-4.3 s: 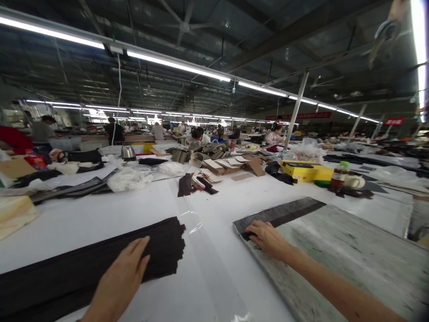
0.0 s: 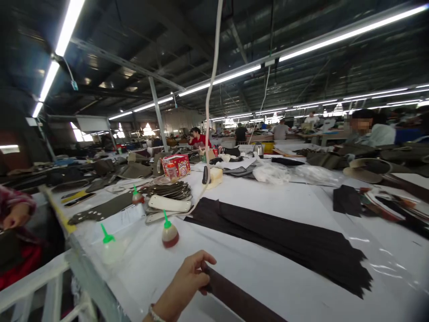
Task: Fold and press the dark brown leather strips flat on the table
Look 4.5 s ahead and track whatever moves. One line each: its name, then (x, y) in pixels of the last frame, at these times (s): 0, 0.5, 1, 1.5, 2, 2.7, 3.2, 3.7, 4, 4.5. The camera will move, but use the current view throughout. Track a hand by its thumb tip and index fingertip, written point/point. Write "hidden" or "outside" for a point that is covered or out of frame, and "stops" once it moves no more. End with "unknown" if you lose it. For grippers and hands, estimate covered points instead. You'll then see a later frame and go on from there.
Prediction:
dark brown leather strip: (249, 306) (225, 307) outside outside outside outside outside stops
left hand: (208, 280)/(217, 265) (213, 305)/(216, 287) (208, 307)/(211, 289) (197, 301)/(205, 283) (196, 317)/(210, 304) (196, 318)/(209, 305) (197, 318)/(209, 303) (194, 319)/(209, 301) stops

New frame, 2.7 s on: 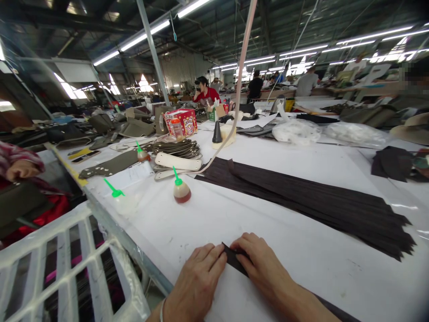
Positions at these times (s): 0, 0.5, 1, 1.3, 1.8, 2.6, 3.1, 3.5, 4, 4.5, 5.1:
dark brown leather strip: (325, 305) (309, 296) (306, 295) (305, 296) (307, 295) (356, 320) outside outside outside outside outside
left hand: (216, 268)/(228, 256) (218, 268)/(228, 255) (215, 268)/(228, 254) (211, 266)/(226, 252) (212, 267)/(226, 253) (218, 259)/(233, 250) (220, 262)/(241, 253) (220, 261)/(247, 256) (235, 260)/(252, 254) (239, 276)/(262, 267) (235, 273)/(271, 274)
right hand: (241, 255)/(231, 254) (238, 254)/(226, 253) (241, 261)/(225, 248) (239, 263)/(223, 247) (240, 263)/(221, 246) (253, 269)/(243, 266) (259, 275)/(249, 269) (268, 280)/(259, 276) (270, 279)/(258, 274) (288, 294)/(278, 290) outside

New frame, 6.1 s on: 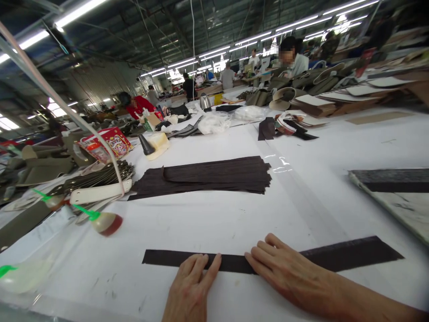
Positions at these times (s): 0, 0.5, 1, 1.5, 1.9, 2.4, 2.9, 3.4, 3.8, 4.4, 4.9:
dark brown leather strip: (247, 264) (225, 264) (237, 267) (251, 270) (249, 270) (241, 258) (232, 255) (232, 255) (231, 255) (233, 256) (239, 259)
left hand: (199, 278)/(220, 255) (179, 269)/(200, 251) (212, 282)/(230, 257) (213, 277)/(240, 258) (212, 276)/(240, 257) (221, 259)/(231, 247) (264, 291)/(285, 272) (257, 280)/(285, 264) (265, 282)/(291, 270) (272, 284)/(310, 274) (286, 289)/(320, 281)
right hand: (261, 264)/(251, 266) (240, 267)/(236, 271) (252, 268)/(246, 269) (285, 273)/(275, 275) (307, 274)/(292, 276) (306, 280)/(292, 270) (309, 275)/(302, 280) (323, 284)/(304, 279) (334, 295)/(311, 282) (376, 314)/(347, 300) outside/(385, 315)

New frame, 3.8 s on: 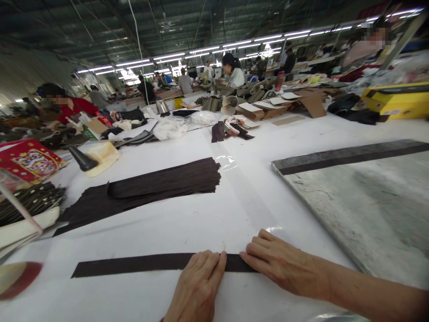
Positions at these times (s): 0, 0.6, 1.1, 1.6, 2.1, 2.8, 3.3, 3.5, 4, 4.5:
dark brown leather strip: (178, 261) (180, 262) (185, 263) (193, 263) (194, 263) (192, 263) (184, 264) (180, 263) (177, 264) (175, 264)
left hand: (209, 275)/(228, 255) (218, 274)/(243, 253) (228, 273)/(249, 256) (228, 272)/(248, 257) (227, 271)/(248, 258) (227, 273)/(247, 258) (225, 275)/(248, 259) (225, 275)/(247, 258) (222, 277)/(247, 260) (220, 278)/(248, 260)
right hand: (256, 264)/(244, 260) (278, 267)/(265, 264) (304, 269)/(284, 265) (319, 271)/(296, 266) (311, 264)/(299, 271) (322, 280)/(288, 262) (321, 288)/(276, 257) (335, 294)/(288, 260) (292, 259)/(288, 250) (299, 260)/(290, 248)

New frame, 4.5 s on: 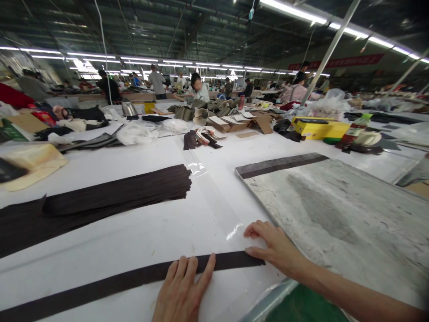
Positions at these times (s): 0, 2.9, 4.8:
dark brown leather strip: (141, 276) (117, 209) (124, 201)
dark brown leather strip: (288, 165) hidden (286, 155)
left hand: (190, 280)/(215, 255) (12, 226)/(12, 227) (152, 198)/(157, 197)

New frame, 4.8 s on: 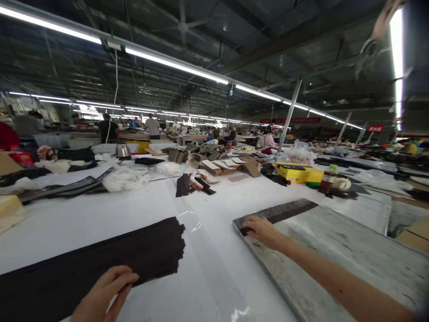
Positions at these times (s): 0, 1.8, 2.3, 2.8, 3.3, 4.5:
dark brown leather strip: (285, 215) hidden (377, 219) (355, 246) (314, 296) outside
left hand: (129, 284)/(135, 278) (237, 239)/(246, 232) (238, 240)/(245, 232) (240, 242)/(246, 232) (265, 262)/(260, 234) unknown

